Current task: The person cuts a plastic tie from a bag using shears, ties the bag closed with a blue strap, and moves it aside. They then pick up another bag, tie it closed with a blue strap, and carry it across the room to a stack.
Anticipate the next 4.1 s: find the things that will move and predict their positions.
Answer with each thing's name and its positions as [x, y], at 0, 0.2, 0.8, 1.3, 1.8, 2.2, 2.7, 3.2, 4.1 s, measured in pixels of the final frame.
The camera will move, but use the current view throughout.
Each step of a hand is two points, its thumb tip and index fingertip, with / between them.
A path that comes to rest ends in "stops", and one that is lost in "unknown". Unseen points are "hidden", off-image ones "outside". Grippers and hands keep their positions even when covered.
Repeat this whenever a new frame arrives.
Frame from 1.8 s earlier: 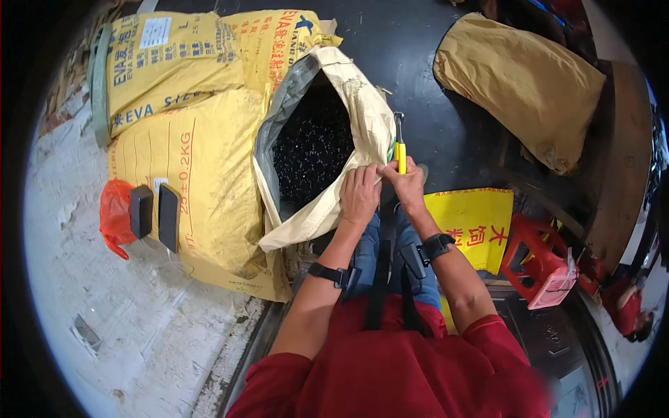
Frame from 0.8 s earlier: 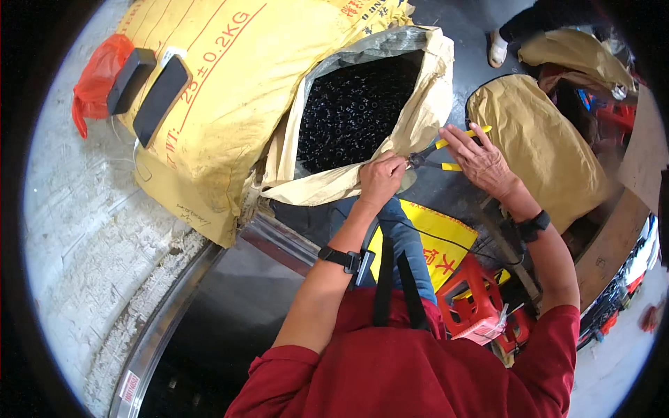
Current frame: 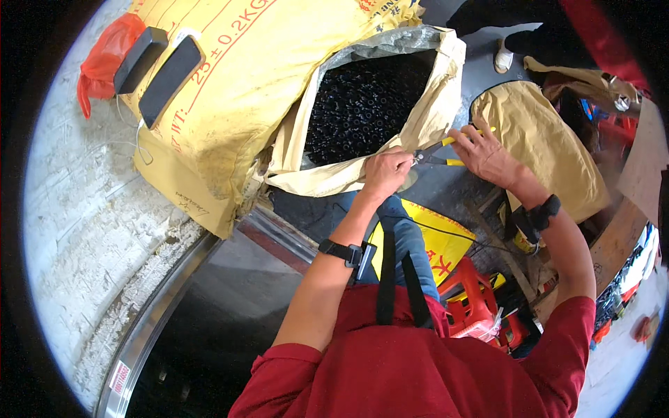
yellow-handled cutting pliers: [445, 153] [446, 154] [445, 152] [423, 154] [390, 114] [381, 132] [371, 121] [374, 126] [377, 75]
beige paper sack with green logo: [371, 113] [371, 111] [367, 112] [369, 110] [389, 114] [394, 115] [399, 114] [396, 117] [392, 132]
left hand: [410, 159]/[410, 160] [410, 159]/[411, 157] [402, 156]/[401, 152] [313, 115]/[284, 103] [344, 157]/[352, 147] [355, 93]/[346, 80] [354, 98]/[346, 94] [352, 100]/[349, 97] [348, 107]/[347, 105]
right hand: [463, 156]/[460, 143] [468, 160]/[466, 151] [453, 167]/[452, 161] [409, 170]/[404, 162] [370, 103]/[372, 107] [370, 115]/[370, 111] [358, 106]/[360, 98] [374, 140]/[366, 119] [399, 76]/[394, 70]

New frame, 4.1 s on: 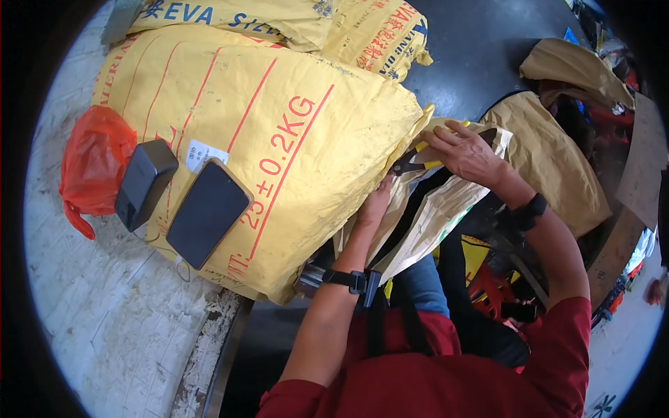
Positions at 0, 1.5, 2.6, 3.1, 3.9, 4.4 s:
yellow-handled cutting pliers: [421, 157] [420, 154] [428, 159] [507, 218] [534, 343] [563, 316]
beige paper sack with green logo: [429, 199] [432, 199] [433, 198] [432, 181] [394, 151] [400, 145]
left hand: [383, 175]/[381, 172] [388, 172]/[384, 162] [390, 167]/[387, 161] [385, 188]/[380, 165] [404, 263]/[405, 250] [458, 306]/[456, 294]
right hand: [444, 159]/[437, 149] [435, 150]/[423, 132] [446, 157]/[445, 150] [504, 224]/[502, 212] [534, 338]/[529, 340] [563, 313]/[562, 316]

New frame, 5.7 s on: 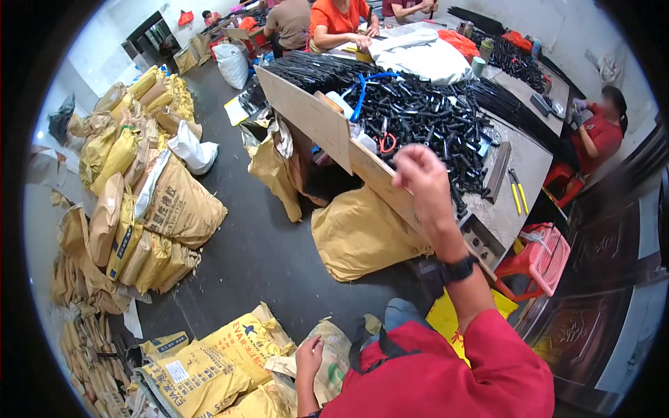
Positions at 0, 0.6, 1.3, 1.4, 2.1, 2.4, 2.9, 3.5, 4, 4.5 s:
blue plastic strap: [363, 89] [370, 90] [382, 113] [384, 108] [288, 332] [299, 354] [333, 306] [413, 302] [426, 326] [381, 348]
left hand: [322, 343]/[319, 336] [321, 351]/[319, 348] [320, 323]/[317, 319] [321, 326]/[317, 321] [243, 316]/[256, 301] [226, 317]/[242, 301] [338, 315]/[339, 315] [405, 304]/[405, 299] [415, 319]/[416, 318] [378, 351]/[376, 349]
right hand: [401, 159]/[398, 156] [364, 109]/[377, 112] [391, 97]/[393, 98] [402, 87]/[403, 89] [293, 330]/[291, 329] [337, 349]/[324, 338] [327, 313]/[332, 301] [425, 297]/[425, 295] [435, 308]/[436, 305] [386, 349]/[387, 344]

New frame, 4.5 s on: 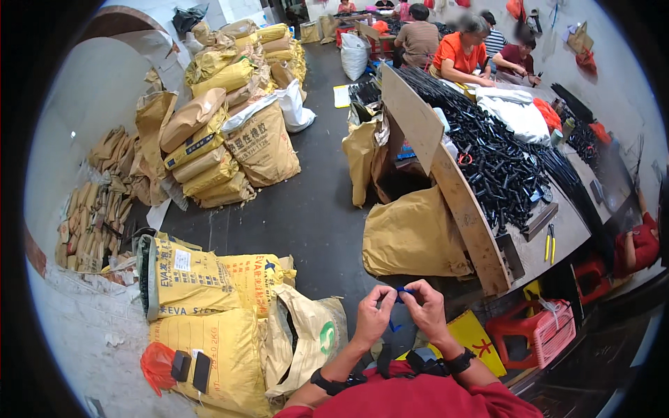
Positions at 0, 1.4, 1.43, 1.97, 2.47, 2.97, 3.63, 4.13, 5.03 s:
yellow-handled cutting pliers: [550, 243] [550, 242] [549, 242] [563, 252] [498, 274] [487, 282] [486, 289] [485, 290] [567, 240]
blue plastic strap: [398, 295] [467, 273] [469, 272] [463, 268] [473, 267] [464, 275] [467, 278] [469, 276] [461, 278]
left hand: [396, 294]/[394, 293] [464, 267]/[462, 271] [465, 266]/[463, 270] [459, 264]/[460, 274] [474, 264]/[468, 269] [468, 271]/[463, 276] [471, 273]/[467, 277] [474, 270]/[468, 276] [454, 273]/[455, 283]
right hand: [404, 293]/[406, 292] [539, 246]/[546, 250] [540, 246]/[547, 250] [563, 251]/[557, 251] [498, 295]/[490, 272] [489, 305]/[479, 281] [488, 309]/[479, 286] [486, 307]/[480, 290] [557, 239]/[556, 241]

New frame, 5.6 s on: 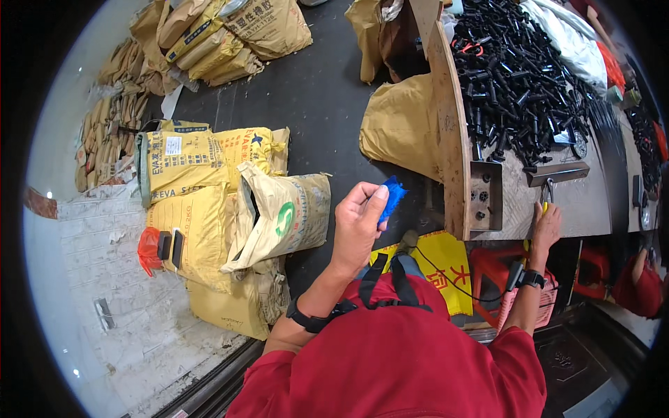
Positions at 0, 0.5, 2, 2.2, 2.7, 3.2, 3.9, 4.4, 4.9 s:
yellow-handled cutting pliers: [547, 204] [542, 220] stops
blue plastic strap: [391, 198] [409, 204] [258, 232] [270, 239] [302, 266] [244, 249] [338, 279] [344, 255] [209, 211]
left hand: [384, 191]/[386, 199] [404, 198]/[405, 203] [214, 183]/[225, 196] [183, 193]/[194, 200] [160, 191]/[167, 195] [114, 196]/[125, 197] [322, 291]/[326, 283] [247, 227]/[249, 228] [203, 200]/[211, 205]
right hand: [538, 204]/[548, 208] [506, 208]/[506, 199] [295, 274]/[308, 275] [401, 294]/[401, 293] [485, 334]/[489, 333] [338, 276]/[343, 279] [352, 290]/[362, 287] [454, 295]/[455, 291] [620, 261]/[616, 261]

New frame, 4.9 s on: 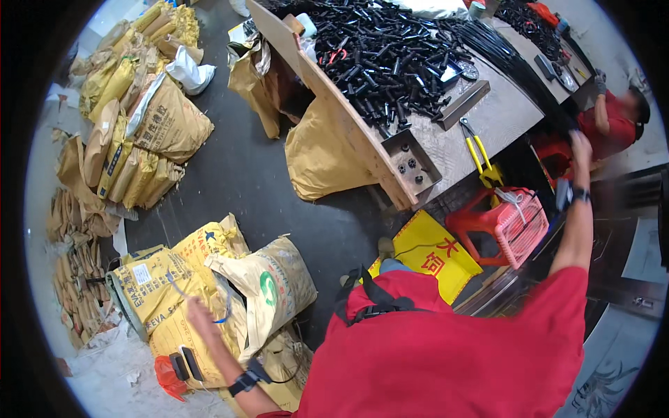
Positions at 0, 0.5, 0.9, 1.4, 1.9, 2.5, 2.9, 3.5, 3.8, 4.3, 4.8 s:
blue plastic strap: [199, 306] [293, 278] [247, 269] [252, 316] [251, 338] [280, 352] [282, 349] [284, 320] [274, 282] [270, 234] [270, 278]
blue plastic strap: hidden [383, 58] [377, 73] [377, 73] [377, 73] [377, 73] [377, 73] [377, 73] [377, 73] [377, 73] hidden
left hand: [189, 298]/[198, 299] [283, 282]/[297, 284] [246, 273]/[260, 269] [254, 319]/[262, 317] [252, 341]/[259, 338] [280, 355]/[287, 353] [282, 352]/[290, 351] [295, 335]/[300, 334] [284, 317]/[282, 310] [261, 299]/[265, 301] [248, 303]/[252, 304]
right hand: [574, 131]/[571, 133] [352, 23]/[353, 15] [415, 236]/[413, 244] [375, 230]/[377, 228] [350, 225]/[354, 222] [316, 195]/[319, 190] [352, 216]/[355, 213] [259, 280]/[258, 289] [256, 237]/[254, 243] [273, 233]/[271, 232] [272, 282]/[274, 282]

